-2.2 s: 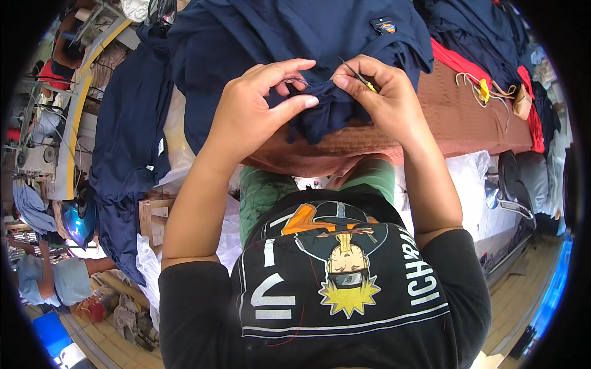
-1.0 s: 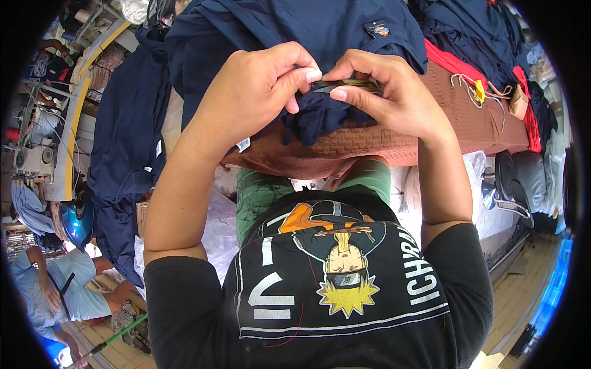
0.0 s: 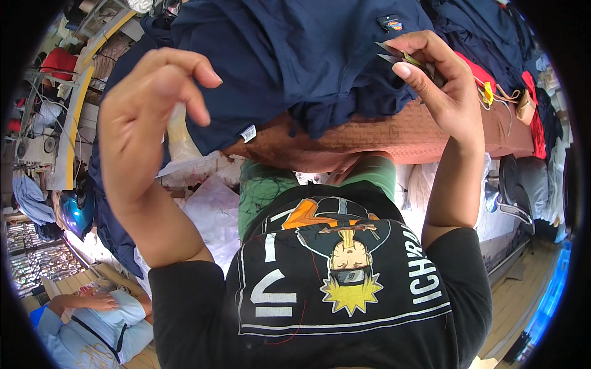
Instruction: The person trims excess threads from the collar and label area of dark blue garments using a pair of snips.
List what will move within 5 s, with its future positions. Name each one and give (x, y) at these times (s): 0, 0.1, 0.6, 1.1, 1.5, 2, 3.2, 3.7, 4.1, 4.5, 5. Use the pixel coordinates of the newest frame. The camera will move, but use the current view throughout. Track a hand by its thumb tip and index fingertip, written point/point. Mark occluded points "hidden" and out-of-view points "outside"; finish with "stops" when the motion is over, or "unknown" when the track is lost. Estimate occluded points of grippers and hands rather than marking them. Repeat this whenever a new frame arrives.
yellow-handled thread snips: (401, 57) (399, 62) (374, 71) (376, 57) (381, 49) (345, 60) (368, 100) (356, 100) (368, 95) (384, 14) outside
navy T-shirt with logo patch: (291, 55) (291, 55) (294, 33) (303, 17) (308, 14) (308, 15) (312, 43) (311, 44) (304, 40) (322, 25) (308, 12)
left hand: (183, 95)/(210, 102) (249, 95)/(241, 90) (301, 54)/(295, 44) (310, 46)/(305, 38) (290, 28)/(303, 38) (307, 60)/(310, 66) (308, 99)/(307, 74) (308, 101)/(309, 75) (303, 83)/(296, 50) outside outside
right hand: (394, 68)/(389, 49) (392, 74)/(389, 56) (340, 75)/(351, 66) (345, 55)/(355, 60) (358, 50)/(371, 39) (347, 69)/(351, 52) (357, 108)/(359, 90) (354, 110)/(353, 89) (351, 96)/(361, 72) (341, 7)/outside outside

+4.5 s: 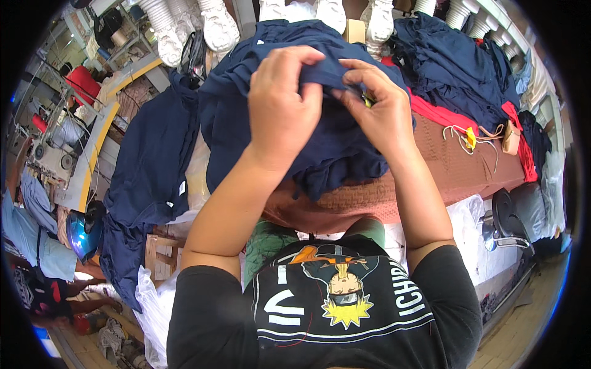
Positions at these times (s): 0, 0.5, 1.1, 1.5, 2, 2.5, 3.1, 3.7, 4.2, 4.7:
yellow-handled thread snips: (364, 98) (389, 46) (375, 65) (390, 95) (384, 108) (376, 109) (379, 112) (385, 124) hidden hidden
navy T-shirt with logo patch: (319, 115) (309, 104) (321, 116) (331, 127) (324, 122) (325, 124) (331, 127) (270, 111) (331, 100) (297, 124)
left hand: (302, 76)/(312, 52) (294, 68)/(310, 70) (339, 92)/(340, 80) (350, 102)/(349, 91) (336, 98)/(340, 92) (338, 102)/(341, 100) (344, 112)/(346, 106) (350, 112)/(356, 103) (313, 63)/(313, 48) (247, 55)/(254, 45)
right hand: (333, 96)/(347, 82) (366, 41)/(360, 54) (350, 63)/(343, 64) (356, 94)/(358, 84) (367, 120)/(380, 94) (369, 118)/(374, 101) (371, 120)/(377, 105) (362, 127)/(354, 98) (408, 27)/(408, 10) (361, 69)/(359, 62)

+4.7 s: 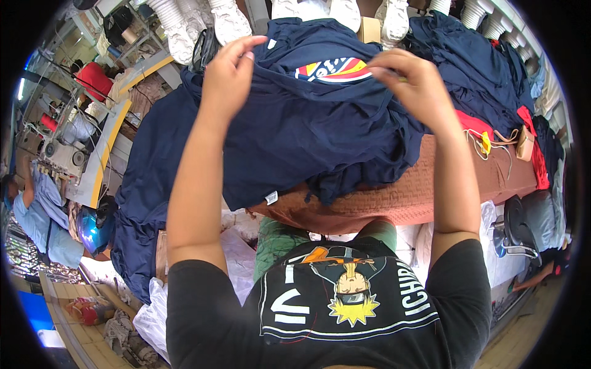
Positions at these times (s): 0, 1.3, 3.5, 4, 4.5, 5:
yellow-handled thread snips: hidden (427, 117) (390, 128) (403, 109) (402, 119) (392, 115)
navy T-shirt with logo patch: (309, 129) (337, 121) (329, 120) (345, 122) stops
left hand: (257, 57)/(264, 46) (317, 118)/(319, 106) unknown
right hand: (375, 73)/(373, 65) (407, 109)/(404, 102) (365, 123)/(368, 104) (380, 99)/(383, 101) (392, 120)/(397, 109) (383, 117)/(390, 109)

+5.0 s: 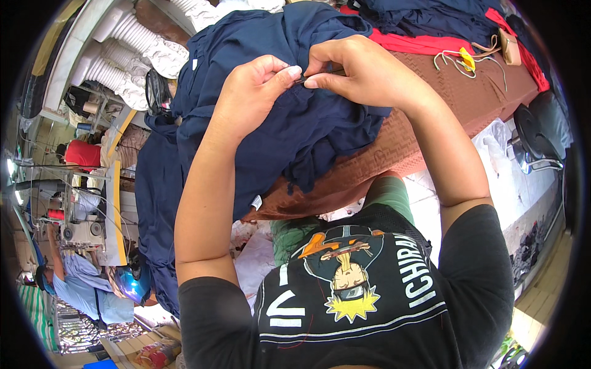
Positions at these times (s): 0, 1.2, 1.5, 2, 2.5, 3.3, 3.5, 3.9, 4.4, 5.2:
yellow-handled thread snips: (323, 77) (334, 77) (328, 76) (318, 86) (336, 72) (338, 104) (328, 126) (305, 134) (302, 132) (300, 108)
navy T-shirt with logo patch: (286, 109) (283, 111) (283, 111) (282, 114) (273, 110) (273, 110) (273, 110) (273, 110) (273, 110) (254, 108)
left hand: (297, 69)/(294, 77) (284, 84)/(283, 81) (282, 75)/(282, 76) (285, 75)/(288, 76) (86, 267)/(132, 246) (270, 141)/(268, 133) (276, 150)/(275, 142) (286, 153)/(283, 147) (284, 157)/(285, 150) (236, 114)/(245, 107)
right hand: (313, 85)/(319, 72) (303, 85)/(312, 91) (313, 85)/(320, 70) (315, 91)/(325, 82) (333, 85)/(333, 61) (323, 114)/(322, 88) (318, 138)/(318, 113) (308, 140)/(305, 126) (304, 138)/(302, 128) (292, 115)/(290, 100)

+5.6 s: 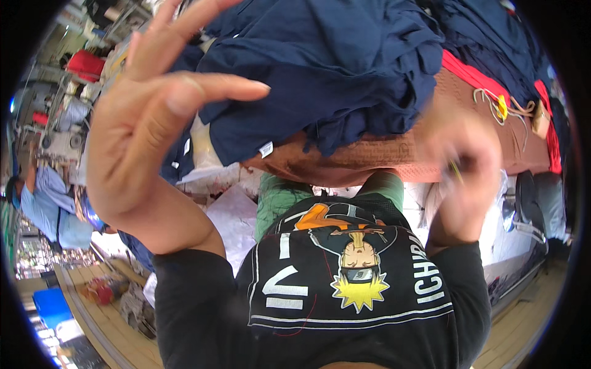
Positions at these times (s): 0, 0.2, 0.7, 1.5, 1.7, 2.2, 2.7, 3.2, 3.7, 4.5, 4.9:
yellow-handled thread snips: (454, 170) (444, 142) (420, 95) (409, 83) (404, 75) (400, 107) (395, 107) (421, 95) (417, 86) (429, 88) (433, 83)
navy T-shirt with logo patch: (314, 65) (314, 65) (337, 48) (347, 50) (352, 43) (349, 45) (342, 47) (342, 45) (345, 46) (346, 46) (368, 63)
left hand: (206, 125)/(244, 85) (185, 141)/(214, 90) (362, 82)/(362, 61) (365, 87)/(363, 69) (367, 79)/(372, 60) (352, 52)/(352, 47) (356, 72)/(358, 59) (356, 72)/(352, 51) (360, 79)/(354, 55) (380, 85)/(375, 71) (351, 37)/(344, 26)
right hand: (436, 195)/(420, 169) (466, 325)/(447, 331) (401, 107)/(411, 80) (388, 92)/(395, 72) (377, 77)/(383, 60) (391, 100)/(391, 87) (380, 101)/(381, 79) (396, 107)/(408, 78) (401, 96)/(411, 77) (405, 94)/(414, 71) (410, 88)/(421, 68)

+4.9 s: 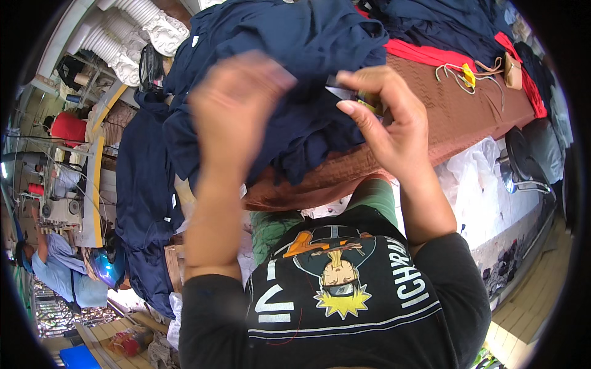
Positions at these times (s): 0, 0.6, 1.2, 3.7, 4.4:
yellow-handled thread snips: (356, 95) (406, 95) stops
navy T-shirt with logo patch: (295, 92) (295, 92) (207, 34) (211, 97) (211, 97)
left hand: (272, 73)/(263, 64) outside unknown
right hand: (341, 105)/(346, 79) (402, 88)/(417, 81) unknown

